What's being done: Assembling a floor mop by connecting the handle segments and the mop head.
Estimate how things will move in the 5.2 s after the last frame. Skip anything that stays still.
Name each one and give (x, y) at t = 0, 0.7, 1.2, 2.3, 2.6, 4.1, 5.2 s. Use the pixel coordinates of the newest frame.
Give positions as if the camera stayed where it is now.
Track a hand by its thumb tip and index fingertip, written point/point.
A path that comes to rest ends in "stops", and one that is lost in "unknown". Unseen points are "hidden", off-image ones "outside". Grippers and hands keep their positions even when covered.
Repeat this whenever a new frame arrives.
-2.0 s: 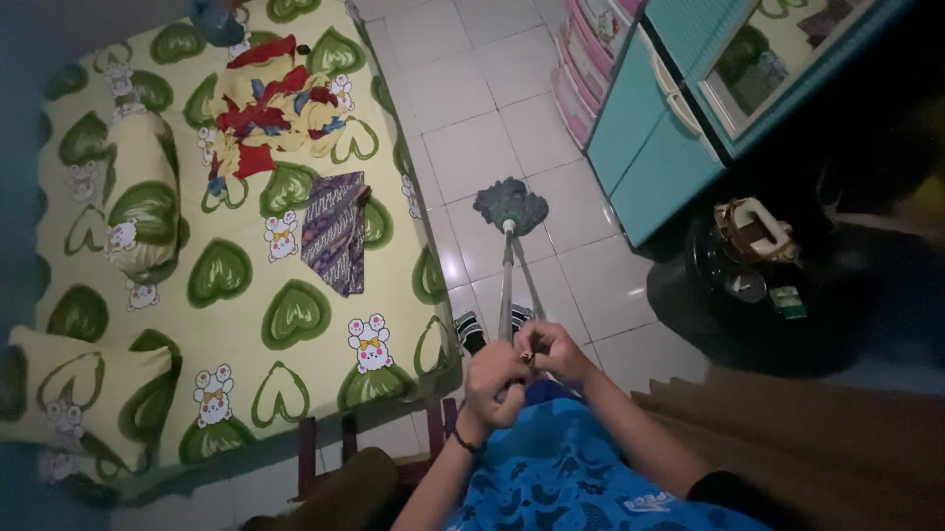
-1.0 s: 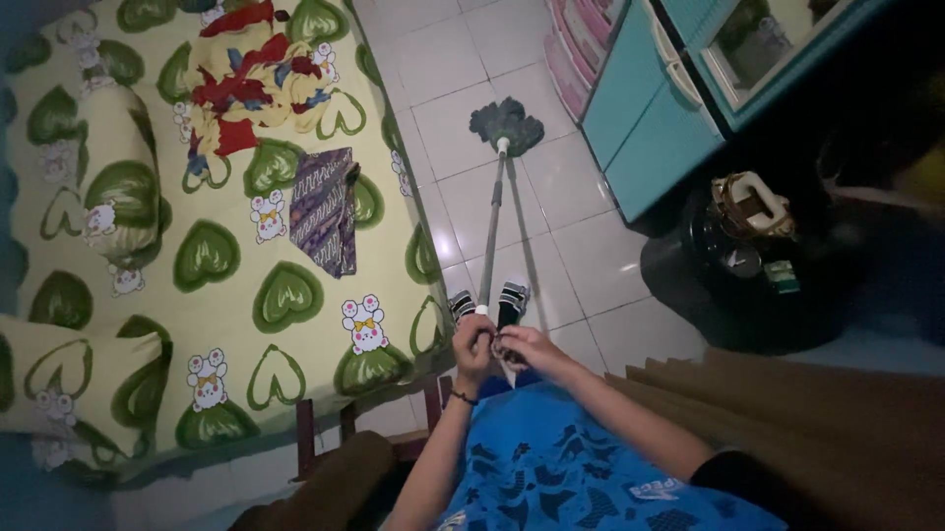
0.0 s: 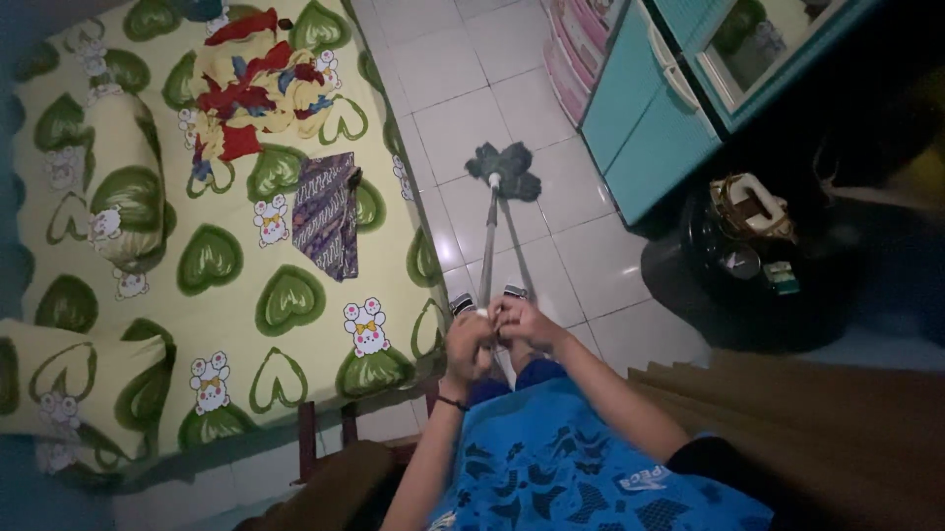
grey string mop: (490, 229) (505, 202) (499, 249) (528, 184) (519, 197) (508, 189) (504, 229)
left hand: (495, 345)/(491, 341) (500, 354)/(507, 326) (522, 391)/(527, 356) (515, 387)/(515, 374) (529, 368)/(524, 323) (507, 363)/(501, 324) (509, 340)/(509, 328)
right hand: (500, 339)/(493, 325) (513, 380)/(510, 379) (526, 431)/(523, 433) (563, 344)/(567, 350) (532, 354)/(533, 353) (499, 366)/(501, 364) (518, 344)/(476, 301)

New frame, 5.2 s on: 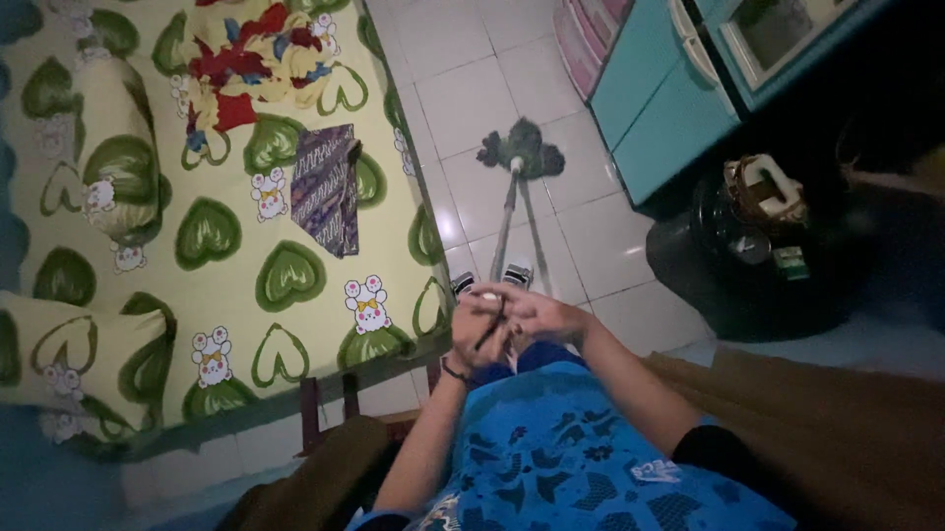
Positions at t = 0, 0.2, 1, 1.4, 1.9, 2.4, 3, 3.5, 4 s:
grey string mop: (508, 209) (509, 175) (546, 196) (540, 226) (533, 186) (530, 198) (534, 227) (544, 137) (514, 128)
left hand: (509, 322)/(509, 309) (495, 317)/(489, 289) (564, 339)/(572, 292) (576, 346)/(582, 333) (552, 306)/(552, 293) (540, 319)/(549, 301) (612, 312)/(618, 292) (525, 335)/(515, 320) (521, 340)/(520, 334)
right hand: (518, 328)/(477, 283) (497, 301)/(478, 287) (605, 386)/(574, 388) (599, 342)/(565, 313) (548, 301)/(525, 286) (549, 329)/(529, 314) (619, 375)/(625, 366) (636, 205)/(638, 196) (558, 282)/(549, 273)

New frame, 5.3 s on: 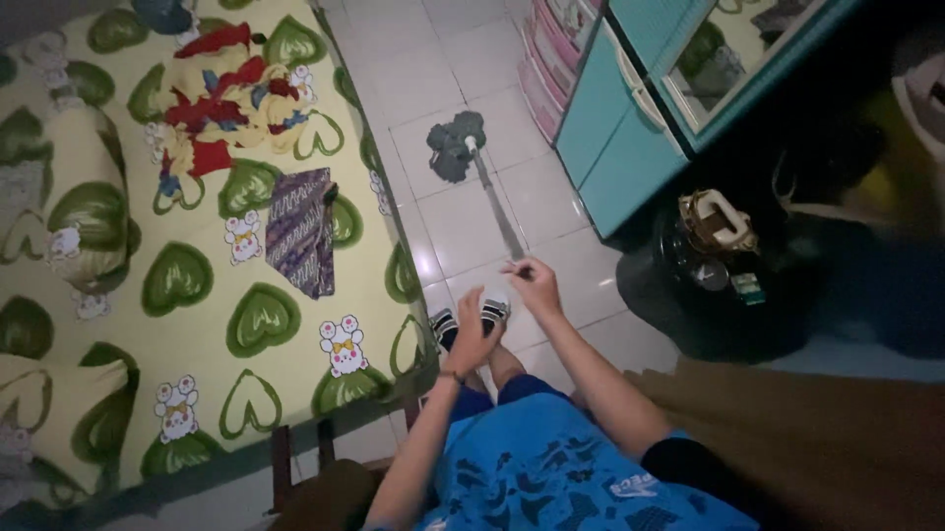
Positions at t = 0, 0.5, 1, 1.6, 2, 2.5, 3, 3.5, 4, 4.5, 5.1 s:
grey string mop: (489, 187) (490, 184) (515, 247) (511, 236) (480, 200) (472, 179) (496, 213) (483, 229) (472, 179) (475, 206) (458, 251)
left hand: (500, 322)/(481, 287) (518, 405)/(517, 382) (517, 412)/(518, 386) (495, 350)/(490, 336) (510, 399)/(516, 378) (511, 416)/(513, 413) (527, 387)/(531, 385) (504, 415)/(509, 404) (501, 403)/(499, 370) (546, 362)/(550, 312) (494, 345)/(508, 335)
right hand: (508, 279)/(515, 276) (536, 317)/(523, 302) (607, 289)/(613, 259) (623, 287)/(623, 283) (565, 265)/(568, 262) (553, 279)/(559, 272) (606, 290)/(612, 297) (539, 312)/(551, 316) (533, 263)/(534, 264) (562, 322)/(574, 313) (492, 362)/(474, 343)

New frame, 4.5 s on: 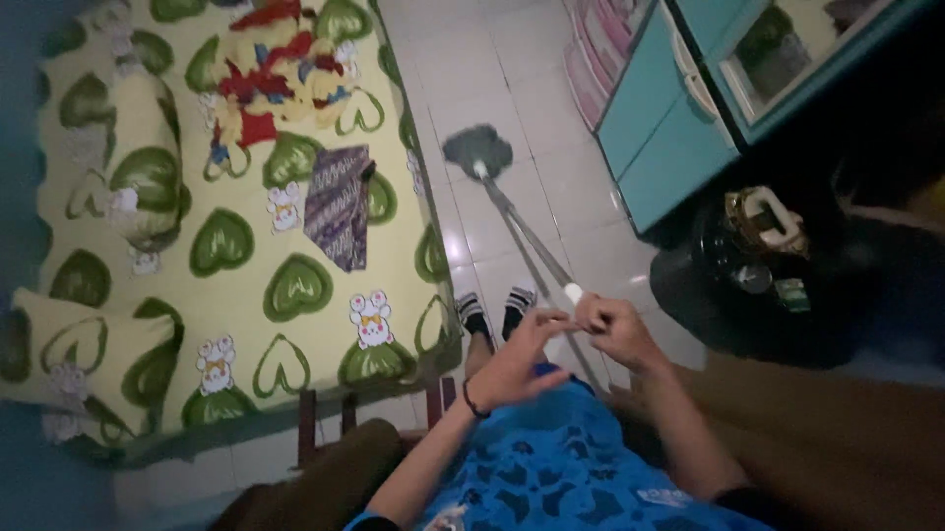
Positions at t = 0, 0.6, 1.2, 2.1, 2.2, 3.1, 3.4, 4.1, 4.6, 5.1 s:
grey string mop: (509, 209) (490, 255) (501, 187) (504, 255) (505, 258) (508, 212) (519, 174) (522, 233) (518, 231) (513, 188)
left hand: (565, 375)/(575, 326) (517, 354)/(532, 346) (508, 346)/(516, 335) (552, 371)/(558, 364) (567, 368)/(578, 358) (547, 318)/(558, 302) (519, 336)/(530, 321) (564, 338)/(572, 308) (545, 362)/(550, 347) (497, 345)/(504, 333)
right hand: (583, 336)/(596, 328) (509, 367)/(494, 346) (531, 334)/(526, 333) (549, 363)/(532, 342) (534, 366)/(504, 328) (523, 298)/(500, 297) (532, 310)/(530, 309) (590, 368)/(557, 344) (577, 349)/(535, 288) (496, 338)/(486, 327)

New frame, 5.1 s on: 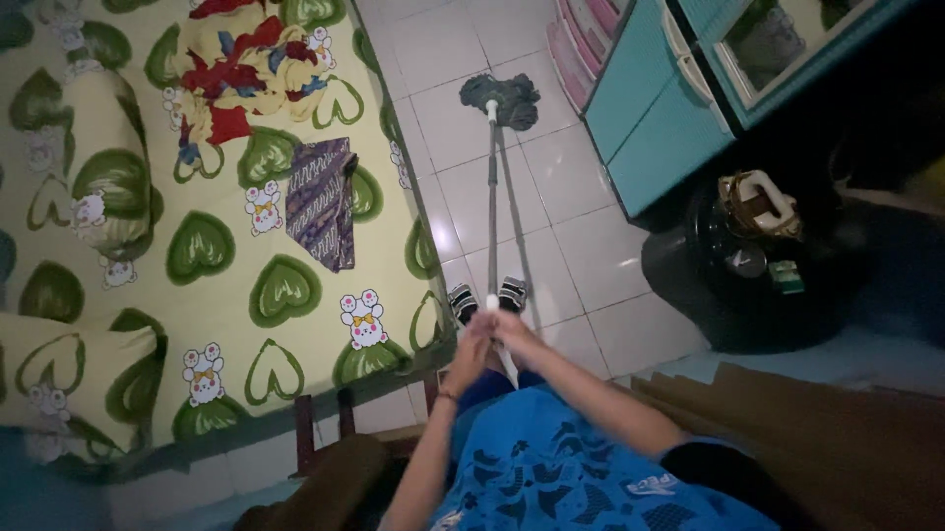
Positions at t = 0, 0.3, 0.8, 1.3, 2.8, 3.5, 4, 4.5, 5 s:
grey string mop: (492, 177) (493, 182) (509, 227) (519, 203) (507, 225) (524, 227) (549, 208) (562, 203) (551, 208)
left hand: (486, 336)/(493, 323) (499, 361)/(507, 351) (549, 364)/(551, 349) (547, 308)/(547, 313) (554, 342)/(554, 334) (586, 360)/(580, 306) (607, 344)/(614, 308) (625, 350)/(622, 315) (611, 353)/(609, 322)
right hand: (485, 328)/(475, 319) (504, 370)/(481, 352) (569, 413)/(529, 381) (563, 324)/(516, 281) (567, 350)/(528, 314) (579, 304)/(580, 298) (609, 298)/(611, 297) (637, 322)/(618, 307) (644, 346)/(610, 299)

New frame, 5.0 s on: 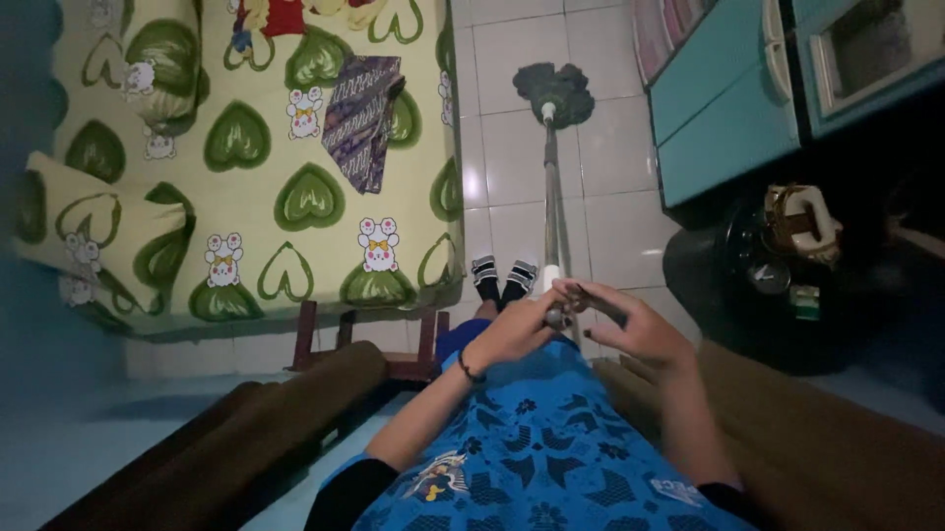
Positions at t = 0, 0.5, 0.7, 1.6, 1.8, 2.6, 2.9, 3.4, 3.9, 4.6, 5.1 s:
grey string mop: (551, 165) (526, 196) (528, 189) (562, 82) (557, 82) (535, 168) (544, 113) (537, 100) (527, 132) (511, 140) (532, 125)
left hand: (559, 330)/(568, 301) (558, 317)/(567, 302) (550, 303)/(564, 305) (524, 292)/(531, 290) (521, 287)/(525, 281) (537, 318)/(556, 282) (532, 310)/(551, 285) (507, 286)/(515, 271) (507, 266)/(516, 268) (530, 243)/(530, 250) (566, 252)/(563, 257)
right hand: (588, 337)/(575, 281) (572, 329)/(580, 320) (562, 309)/(581, 287) (613, 166)/(614, 172) (591, 177)/(586, 189) (595, 250)/(608, 265) (615, 176)/(634, 187) (550, 262)/(560, 266) (521, 299)/(520, 296) (526, 341)/(516, 284) (528, 280)/(531, 279)

